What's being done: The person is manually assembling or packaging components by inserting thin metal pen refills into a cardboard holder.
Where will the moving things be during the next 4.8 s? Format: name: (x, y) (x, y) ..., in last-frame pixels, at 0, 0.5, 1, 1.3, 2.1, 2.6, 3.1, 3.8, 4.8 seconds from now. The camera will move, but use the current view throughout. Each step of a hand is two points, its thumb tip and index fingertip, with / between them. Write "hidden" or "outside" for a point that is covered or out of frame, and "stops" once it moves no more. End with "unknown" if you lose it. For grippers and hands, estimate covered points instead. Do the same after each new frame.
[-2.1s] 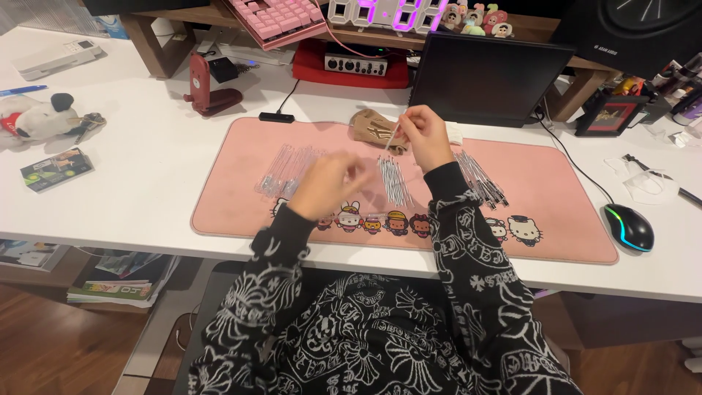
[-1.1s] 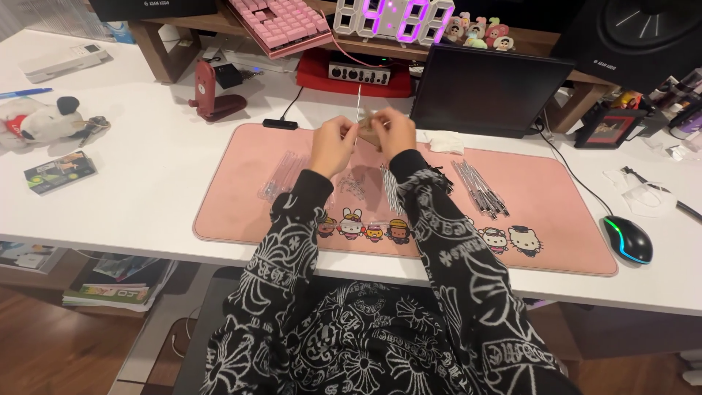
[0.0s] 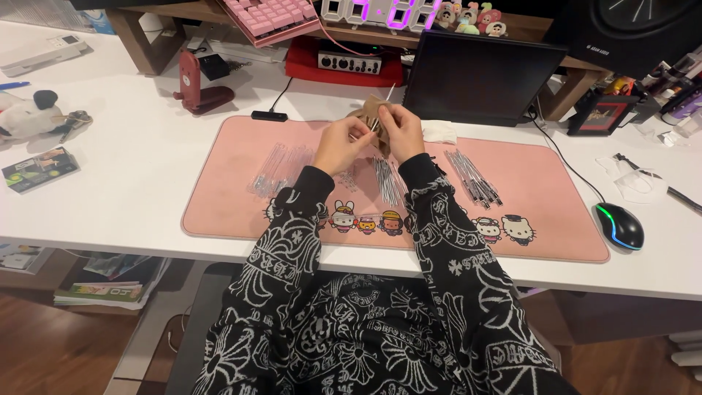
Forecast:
white pen refill: (383, 108) (382, 103) (382, 108) (380, 108) (378, 109) (382, 119) (380, 119) (381, 122) (342, 112)
left hand: (371, 134)/(370, 131) (367, 128)/(369, 127) (369, 133)/(372, 133) (368, 131)/(369, 126) (369, 135)/(368, 133) (372, 141)/(373, 140) (372, 144)/(373, 142) (374, 142)/(373, 144) (358, 114)/(359, 112)
right hand: (379, 107)/(376, 112) (366, 117)/(370, 120) (378, 111)/(376, 116) (370, 116)/(370, 120) (369, 119)/(369, 124) (384, 110)/(380, 115) (380, 113)/(379, 115) (384, 110)/(382, 112) (369, 119)/(373, 117)

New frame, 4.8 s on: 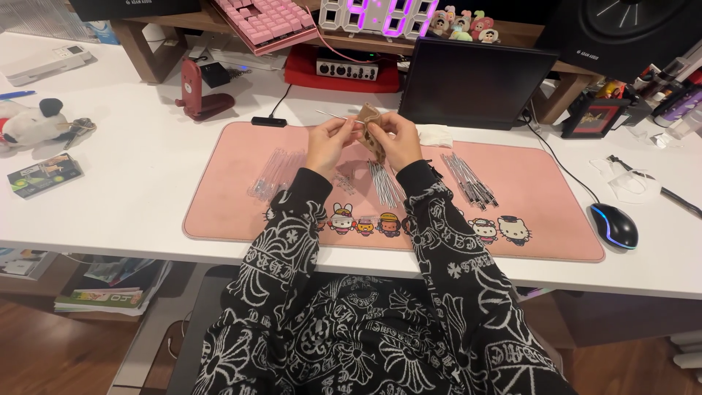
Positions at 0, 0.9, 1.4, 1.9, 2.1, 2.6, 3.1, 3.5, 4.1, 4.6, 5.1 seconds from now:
white pen refill: (340, 117) (370, 121) (372, 119) (376, 126) (370, 120) (377, 126) (364, 105) (368, 109) (393, 130) (403, 120) (407, 119)
brown patterned cloth: (371, 132) (369, 130) (369, 129) (376, 128) (368, 128) (377, 126) (390, 126) (372, 133) (368, 129) stops
clear pen barrel: (355, 217) (355, 217) (355, 217) (355, 217) (355, 217) (355, 217) (355, 217) (355, 217) (355, 217) (372, 217) (369, 179)
left hand: (356, 118)/(357, 117) (364, 133)/(369, 135) (364, 136)/(367, 135) (367, 140)/(370, 139) (365, 136)/(367, 135) (367, 139)/(369, 137) (355, 126)/(360, 123) (358, 129)/(362, 127) (377, 174)/(373, 172) (375, 231)/(376, 216) (383, 184)/(379, 182)
right hand: (367, 123)/(371, 122) (369, 122)/(370, 123) (368, 124)/(369, 128) (383, 113)/(381, 115) (364, 126)/(364, 127) (384, 111)/(384, 113) (415, 99)/(415, 95) (385, 109)/(379, 107) (405, 107)/(401, 99) (417, 104)/(414, 99) (422, 104)/(425, 95)

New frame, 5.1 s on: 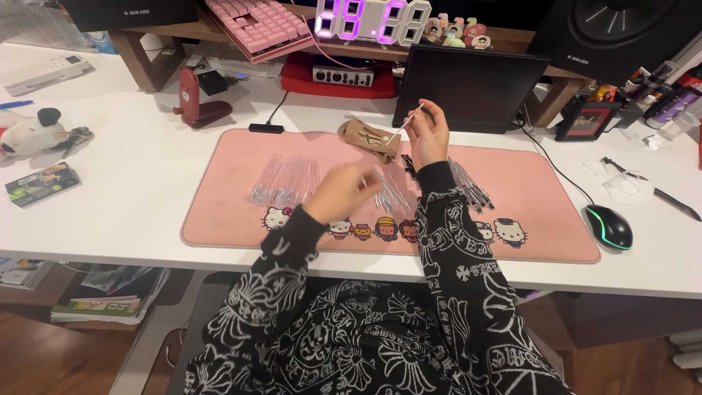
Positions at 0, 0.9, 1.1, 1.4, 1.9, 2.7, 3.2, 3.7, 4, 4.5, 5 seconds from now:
white pen refill: (404, 124) (401, 123) (399, 123) (394, 126) (370, 141) (353, 170) (351, 169) (355, 171) (362, 193) (374, 227) (366, 230)
clear pen barrel: (367, 184) (359, 177) (359, 178) (359, 178) (355, 177) (352, 173) (351, 171) (356, 172) (366, 190) (375, 223) (360, 226)
small black pen clicker: hidden hidden hidden hidden hidden hidden hidden hidden hidden (414, 162) (413, 143)
left hand: (381, 189)/(377, 187) (379, 156)/(377, 150) (380, 156)/(379, 151) (380, 156)/(379, 151) (373, 149)/(372, 143) (367, 141)/(362, 134) (365, 139)/(360, 132) (373, 144)/(369, 136) (383, 203)/(384, 191) (385, 235)/(383, 224) (391, 235)/(381, 217)
right hand: (418, 110)/(421, 100) (414, 108)/(418, 99) (412, 108)/(415, 99) (405, 111)/(408, 101) (375, 124)/(377, 113) (365, 133)/(360, 128) (363, 136)/(358, 127) (387, 128)/(382, 120) (416, 156)/(417, 153) (415, 166)/(419, 162) (428, 147)/(429, 148)

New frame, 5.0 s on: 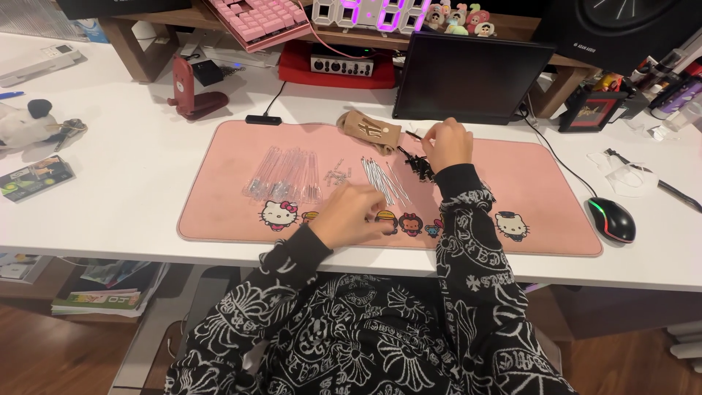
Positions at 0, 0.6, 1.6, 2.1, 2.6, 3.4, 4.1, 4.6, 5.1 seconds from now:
small black pen clicker: (414, 136) (356, 117) (352, 105) (363, 128) (358, 127) (360, 132) (361, 129) (359, 124) (358, 123)
left hand: (390, 231)/(381, 212) (365, 128)/(364, 130) (347, 118)/(349, 117) (361, 132)/(362, 130) (354, 126)/(357, 122) (354, 132)/(357, 128) (356, 132)/(357, 127) (353, 127)/(354, 122) (351, 122)/(352, 119)
right hand: (428, 140)/(430, 141) (366, 134)/(364, 129) (371, 103)/(370, 99) (370, 119)/(368, 114) (361, 126)/(360, 122) stops

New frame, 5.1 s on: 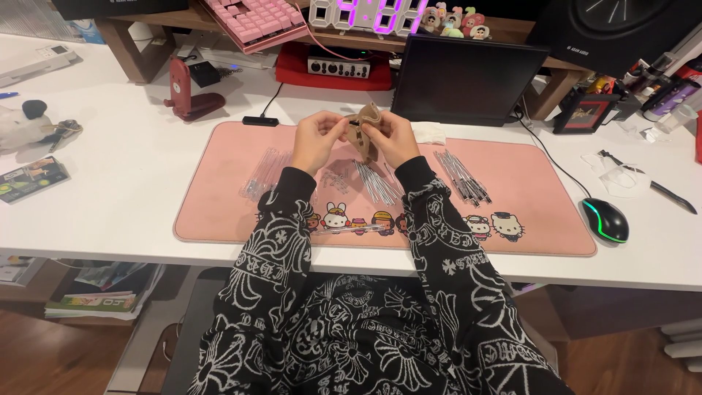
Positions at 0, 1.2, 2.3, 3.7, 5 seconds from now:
small black pen clicker: (354, 123) (333, 117) (354, 129) (358, 128) (343, 124)
left hand: (347, 121)/(348, 118) (335, 116)/(339, 117) (348, 126)/(353, 142) (352, 126)/(358, 141) (339, 111)/(344, 130)

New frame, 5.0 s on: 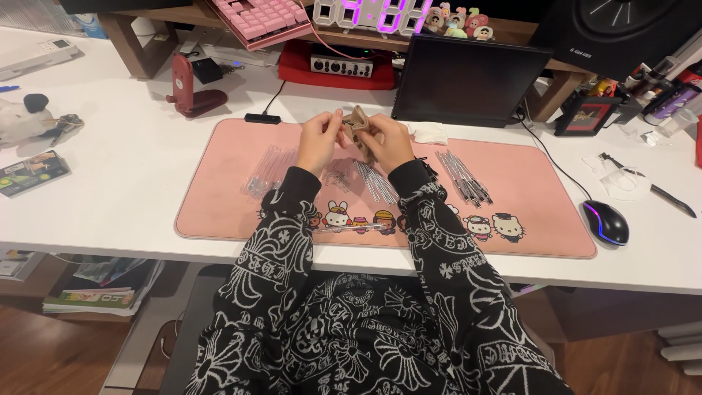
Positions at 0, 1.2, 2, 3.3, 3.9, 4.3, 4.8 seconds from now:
white pen refill: (354, 227) (354, 227) (354, 227) (354, 227) (354, 203) (353, 185) (352, 162)
clear pen barrel: (352, 227) (352, 227) (352, 227) (352, 227) (365, 222) (374, 219) (352, 162)
small black pen clicker: (346, 123) (359, 131) (361, 131) (365, 118) (387, 102) (380, 111) (383, 105)
left hand: (342, 110)/(347, 129) (360, 134)/(358, 130) (358, 132)/(360, 132) (355, 128)/(358, 127) (374, 233)/(366, 218) (374, 222)/(367, 215) (369, 123)/(370, 124)
right hand: (356, 132)/(359, 127) (361, 127)/(362, 125) (363, 122)/(366, 129) (361, 125)/(361, 122) (393, 109)/(391, 104) stops

